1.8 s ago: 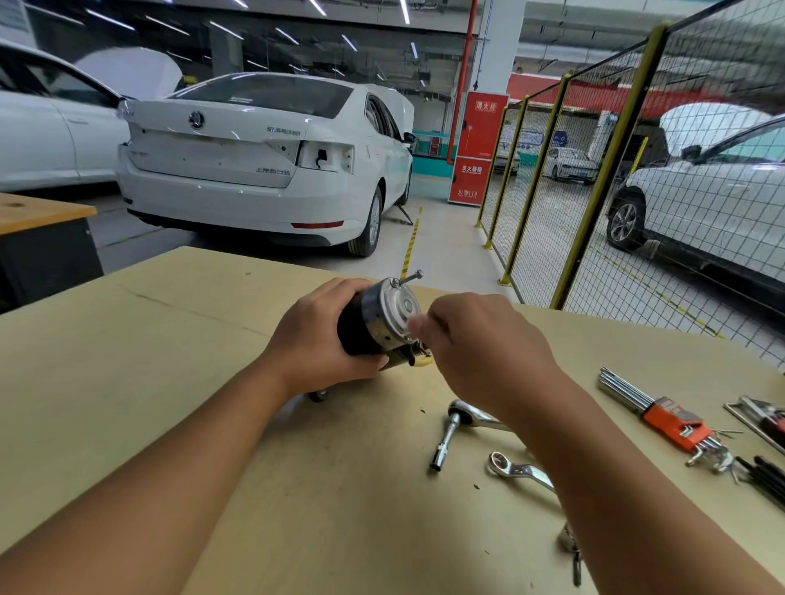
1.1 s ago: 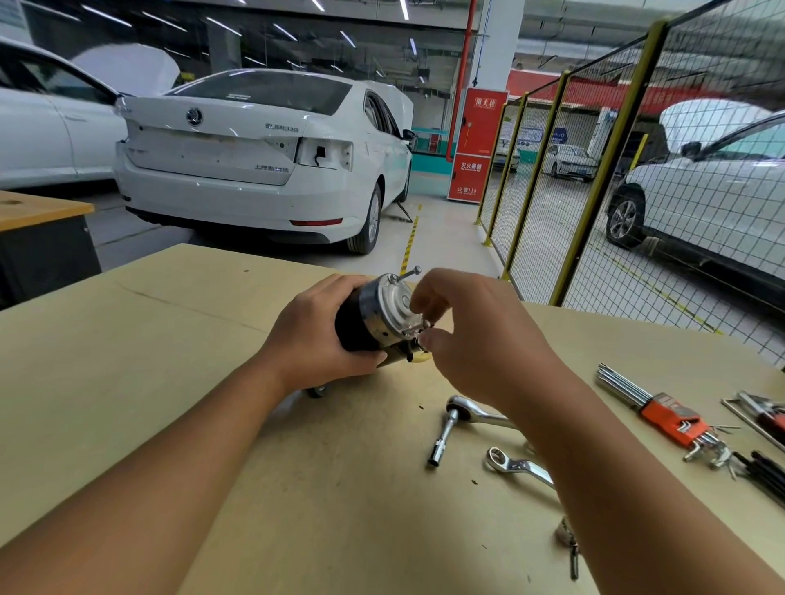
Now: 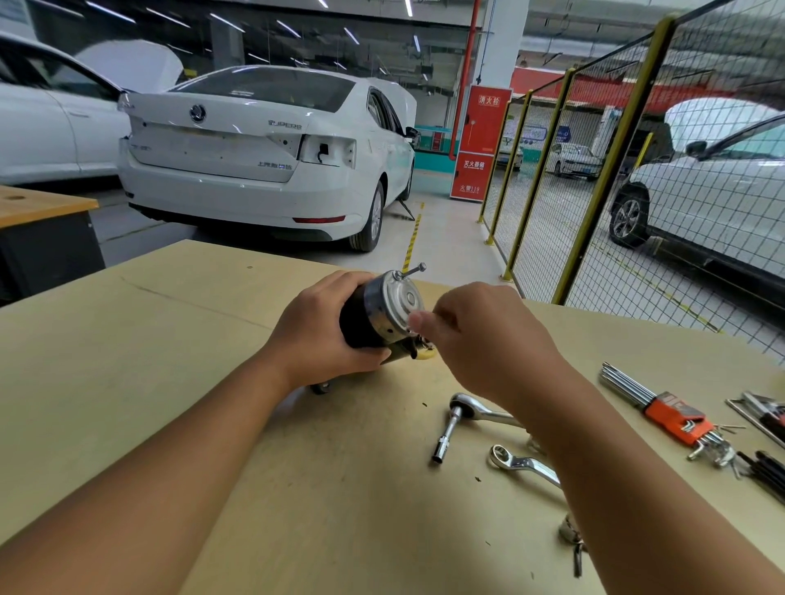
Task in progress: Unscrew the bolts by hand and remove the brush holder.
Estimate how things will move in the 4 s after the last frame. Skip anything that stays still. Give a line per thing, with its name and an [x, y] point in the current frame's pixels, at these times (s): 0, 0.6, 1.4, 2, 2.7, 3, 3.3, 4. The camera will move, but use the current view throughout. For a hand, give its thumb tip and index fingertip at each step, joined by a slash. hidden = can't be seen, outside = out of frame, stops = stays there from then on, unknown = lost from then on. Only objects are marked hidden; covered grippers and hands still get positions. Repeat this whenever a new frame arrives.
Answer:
right hand: [409, 318]/[438, 343] [412, 315]/[446, 344] [404, 325]/[432, 329] [411, 314]/[447, 340] [402, 319]/[442, 342] [403, 324]/[432, 334] [401, 333]/[429, 329] [406, 315]/[435, 339]

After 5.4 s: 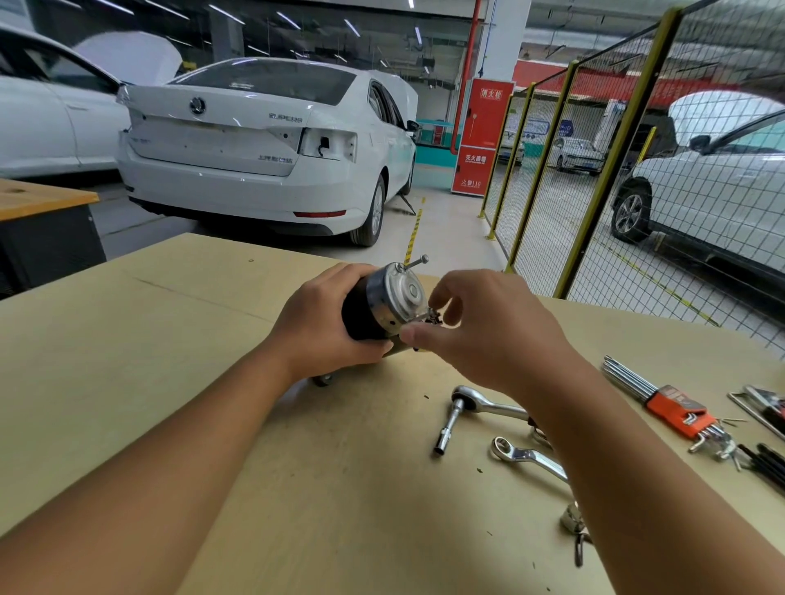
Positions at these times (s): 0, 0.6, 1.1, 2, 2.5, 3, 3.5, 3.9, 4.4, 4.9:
right hand: [408, 321]/[433, 317] [409, 317]/[433, 323] [421, 321]/[422, 304] [416, 315]/[428, 308] [433, 329]/[425, 311] [414, 315]/[435, 329] [408, 316]/[434, 327] [422, 315]/[429, 316] [411, 314]/[438, 334] [410, 325]/[426, 313]

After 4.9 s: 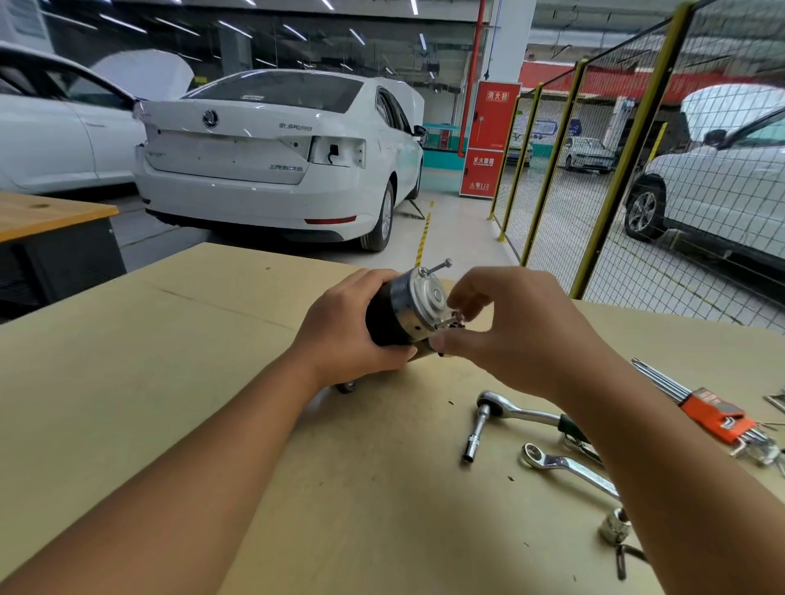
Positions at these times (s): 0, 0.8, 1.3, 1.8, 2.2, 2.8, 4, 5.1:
right hand: [436, 330]/[452, 318] [438, 326]/[450, 313] [446, 323]/[457, 321] [433, 313]/[461, 325] [447, 318]/[452, 322] [438, 309]/[471, 337] [435, 316]/[467, 340] [438, 309]/[472, 343]

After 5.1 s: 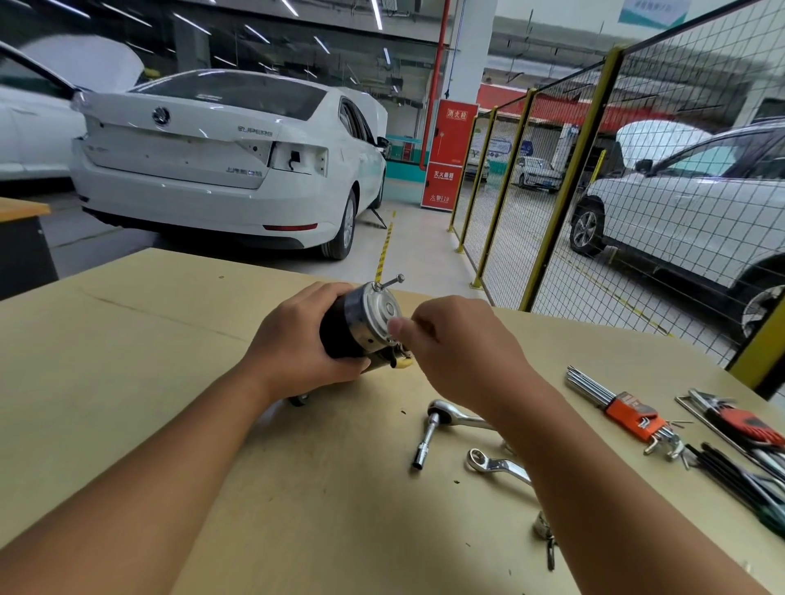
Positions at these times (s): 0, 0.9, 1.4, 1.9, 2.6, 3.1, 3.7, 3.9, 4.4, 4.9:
right hand: [390, 323]/[422, 355] [399, 331]/[400, 332] [393, 326]/[413, 340] [397, 324]/[413, 340] [395, 325]/[415, 345] [401, 336]/[407, 329] [407, 316]/[431, 340] [399, 323]/[424, 339] [404, 336]/[409, 331] [392, 320]/[424, 348]

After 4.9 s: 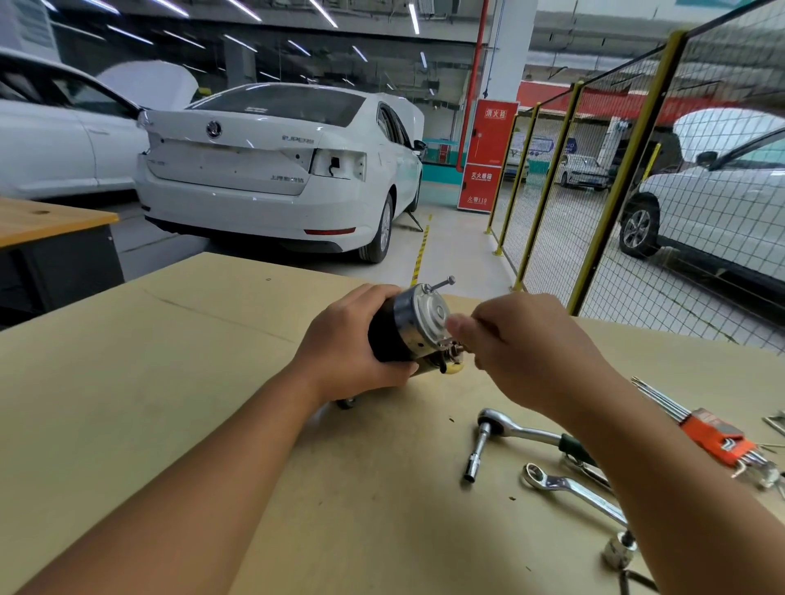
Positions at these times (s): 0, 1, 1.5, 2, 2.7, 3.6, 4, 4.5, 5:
right hand: [444, 323]/[477, 354] [448, 326]/[464, 339] [451, 322]/[479, 350] [457, 332]/[463, 333] [459, 331]/[462, 331] [447, 325]/[468, 328] [458, 330]/[470, 331] [450, 318]/[482, 341] [458, 321]/[483, 344]

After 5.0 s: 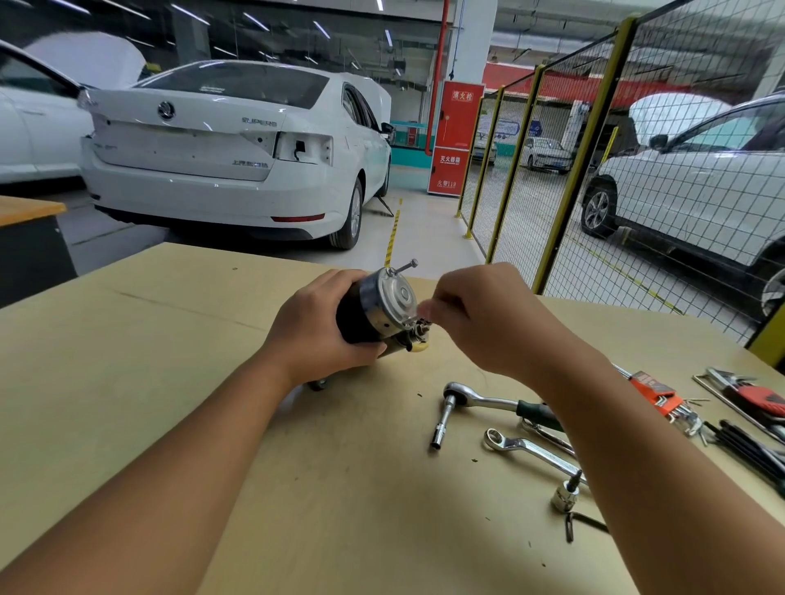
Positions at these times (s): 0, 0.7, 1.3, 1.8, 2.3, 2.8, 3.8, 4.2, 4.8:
right hand: [421, 302]/[445, 322] [418, 302]/[448, 329] [413, 315]/[440, 322] [424, 315]/[431, 314] [414, 333]/[424, 311] [415, 304]/[443, 331] [422, 300]/[449, 329] [443, 316]/[448, 323] [429, 288]/[458, 320]

